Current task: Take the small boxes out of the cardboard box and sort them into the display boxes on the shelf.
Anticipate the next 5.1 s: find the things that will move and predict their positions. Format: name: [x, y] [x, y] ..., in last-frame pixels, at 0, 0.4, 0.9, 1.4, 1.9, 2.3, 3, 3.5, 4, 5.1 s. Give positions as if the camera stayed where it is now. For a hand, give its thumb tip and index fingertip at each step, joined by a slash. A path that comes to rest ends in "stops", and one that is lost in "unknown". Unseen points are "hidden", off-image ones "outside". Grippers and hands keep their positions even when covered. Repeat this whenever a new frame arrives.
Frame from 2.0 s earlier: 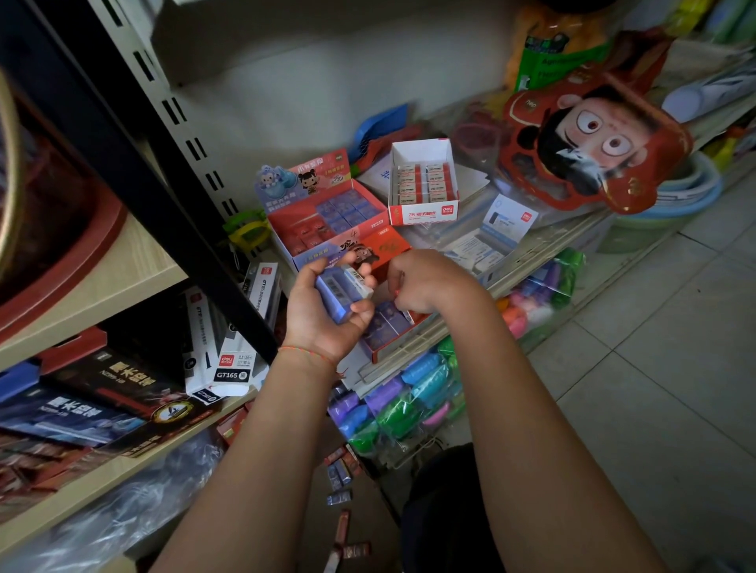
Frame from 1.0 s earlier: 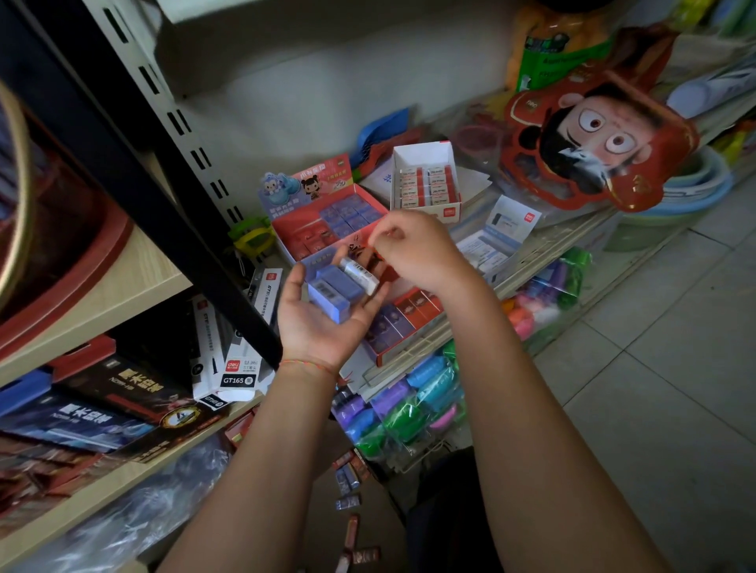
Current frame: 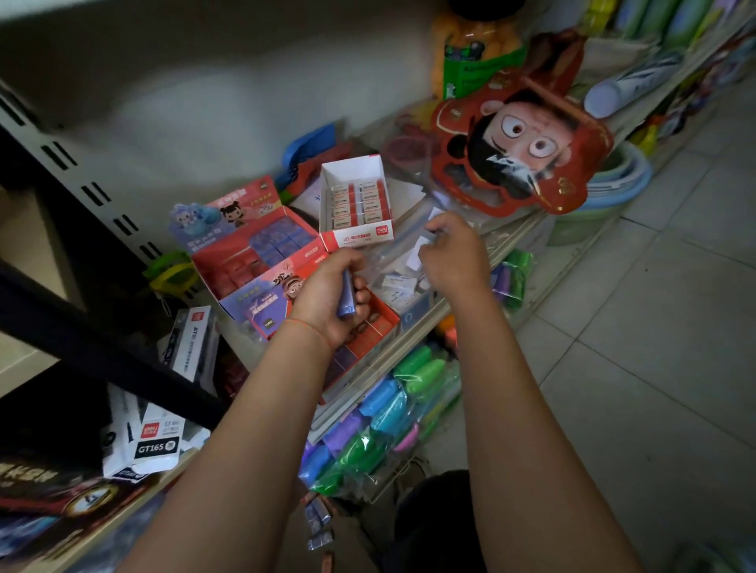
small blue box: [346, 295] [332, 291] [292, 288] [241, 276] hidden hidden hidden hidden hidden hidden
small blue box: [324, 290] [346, 284] [327, 265] [297, 252] hidden hidden hidden hidden hidden hidden
left hand: [364, 258]/[364, 266] [323, 252]/[358, 256] [287, 278]/[303, 267] [255, 280]/[256, 289] [247, 249]/[236, 241] [237, 267]/[253, 255] outside outside outside outside
right hand: [426, 247]/[423, 228] [437, 247]/[447, 237] [315, 270]/[311, 261] [295, 249]/[299, 261] [302, 217]/[284, 206] [304, 216]/[290, 218] outside outside/[315, 569] outside/[314, 569] [280, 547]/[282, 528]

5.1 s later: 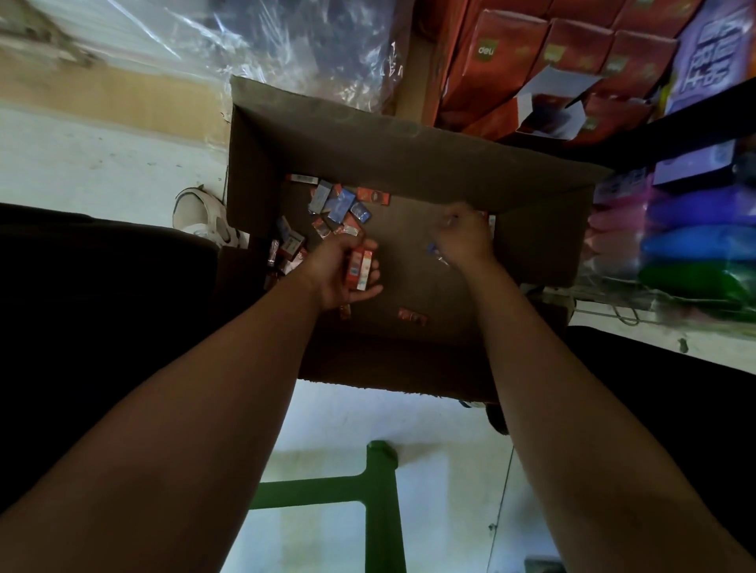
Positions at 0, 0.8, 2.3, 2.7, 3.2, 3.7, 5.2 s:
handful of small red and blue boxes: [359, 269] [353, 257] [339, 264] [352, 255] [374, 232] [372, 240] [349, 239]
left hand: [368, 242]/[379, 249] [350, 227]/[369, 237] [350, 234]/[369, 241] [341, 201]/[377, 216] [368, 189]/[395, 201] [364, 197]/[391, 206] [337, 202]/[366, 210]
right hand: [430, 228]/[438, 213] [424, 264]/[424, 223] [397, 294]/[408, 280] [341, 222]/[349, 217] [455, 230]/[495, 212] [457, 239]/[477, 211] [419, 224]/[430, 194]

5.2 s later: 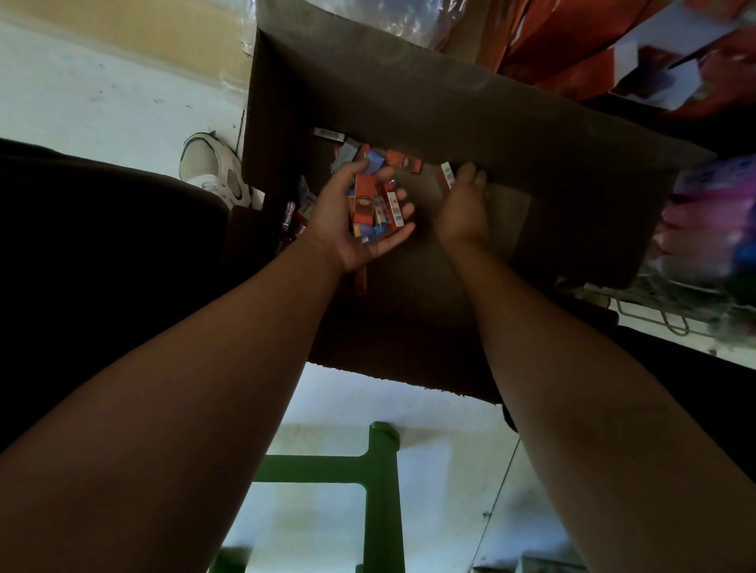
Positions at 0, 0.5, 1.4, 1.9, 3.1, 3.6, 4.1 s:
handful of small red and blue boxes: [376, 209] [361, 205] hidden hidden hidden hidden hidden
left hand: [367, 164]/[398, 177] [353, 161]/[382, 174] unknown
right hand: [451, 199]/[468, 166] [412, 169]/[408, 170] unknown

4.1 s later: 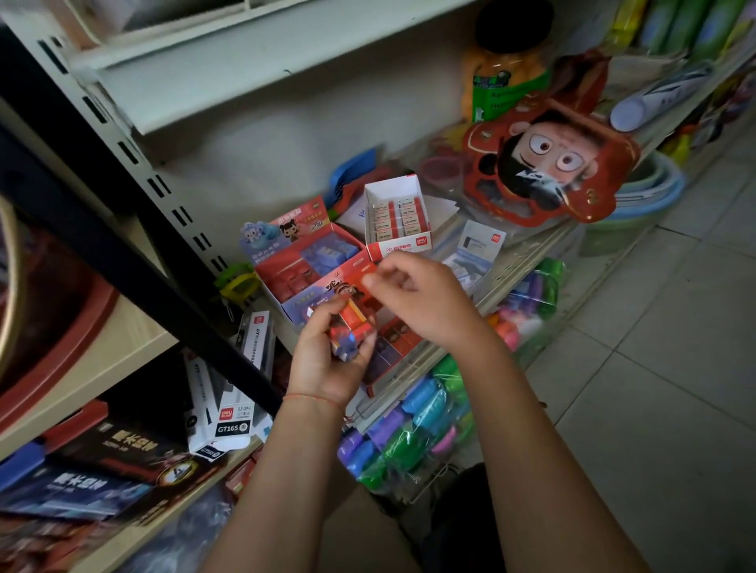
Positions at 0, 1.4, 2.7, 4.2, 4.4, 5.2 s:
handful of small red and blue boxes: [348, 330] [330, 339] [309, 333] [316, 317] stops
small pinkish-red box: hidden [343, 318] [329, 268] hidden hidden hidden
left hand: [354, 297]/[354, 293] [328, 308]/[336, 296] [315, 309]/[321, 300] [321, 290]/[329, 283] [315, 291]/[327, 283] [283, 273]/[323, 277]
right hand: [362, 283]/[372, 281] [388, 316]/[385, 301] [327, 267]/[329, 255] [309, 270]/[302, 267] [308, 274]/[307, 269] [318, 270]/[298, 249]

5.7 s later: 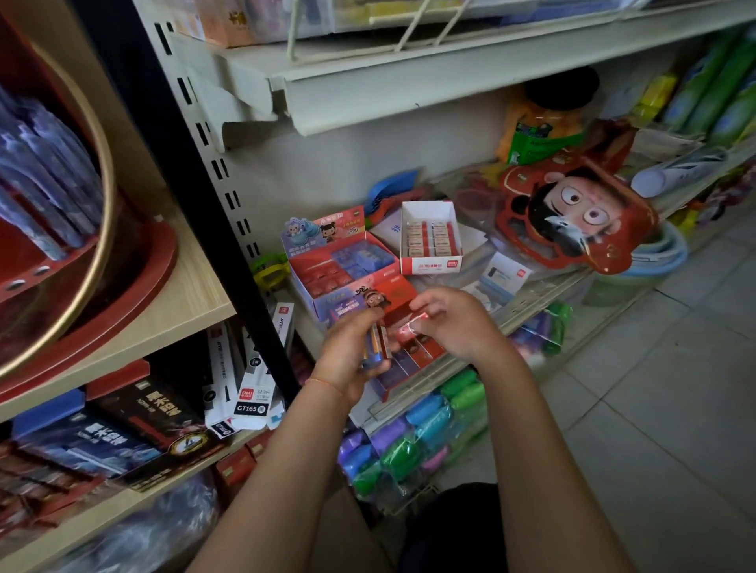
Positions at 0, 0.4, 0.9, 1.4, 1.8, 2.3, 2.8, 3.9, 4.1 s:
handful of small red and blue boxes: [376, 341] [363, 339] [363, 342] [356, 339] [357, 343] [352, 355] [348, 365] [349, 358] [347, 357]
small blue box with yellow edge: hidden hidden hidden [363, 333] [371, 315] [382, 311] hidden [396, 359] [389, 366]
left hand: [384, 308]/[388, 312] [360, 305]/[378, 303] [354, 312]/[374, 306] [338, 306]/[367, 307] [359, 308]/[373, 304] [352, 326]/[350, 321] [348, 336]/[354, 332] [347, 336]/[341, 326] [348, 336]/[342, 326]
right hand: [414, 325]/[409, 311] [405, 344]/[387, 337] [407, 335]/[394, 332] [385, 300]/[391, 313] [377, 318]/[391, 324] [394, 317]/[381, 305] [379, 362]/[385, 352] [395, 351]/[401, 353] [391, 355]/[400, 354]

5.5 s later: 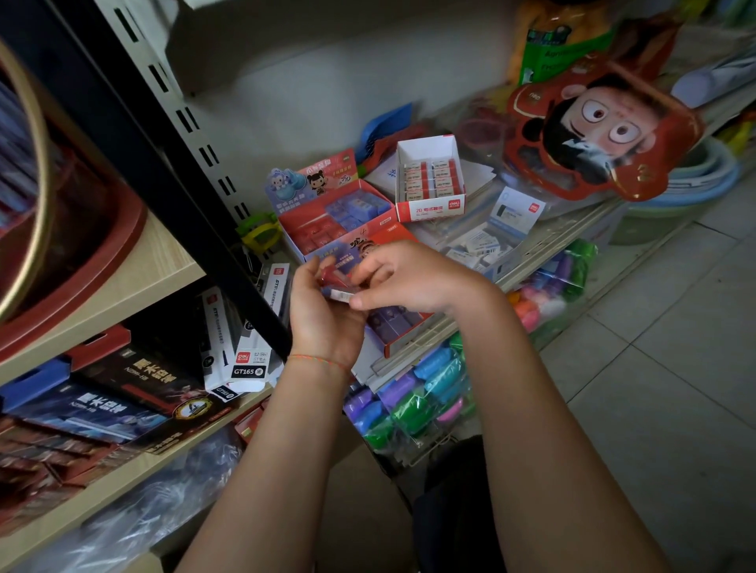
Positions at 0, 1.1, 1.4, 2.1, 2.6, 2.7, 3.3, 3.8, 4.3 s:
handful of small red and blue boxes: [335, 284] [358, 284] [360, 279] [364, 268] [367, 262] [370, 263] [389, 274] [412, 273] [416, 277]
small blue box: [340, 295] [396, 299] hidden hidden hidden hidden hidden hidden hidden
small red box: hidden hidden hidden [385, 268] [440, 225] [445, 246] [435, 271] hidden hidden
left hand: [324, 255]/[341, 256] [373, 294]/[371, 282] [374, 273]/[376, 277] [376, 257]/[375, 258] [379, 257]/[383, 264] [384, 257]/[389, 260] [393, 270]/[395, 268] [412, 283]/[412, 279] [396, 285]/[425, 283]
right hand: [350, 304]/[351, 293] [409, 311]/[386, 285] [407, 295]/[386, 293] [381, 266]/[380, 272] [443, 218]/[442, 238] [442, 230]/[456, 252] [442, 275]/[438, 256] [461, 231]/[465, 242] [424, 284]/[430, 277]

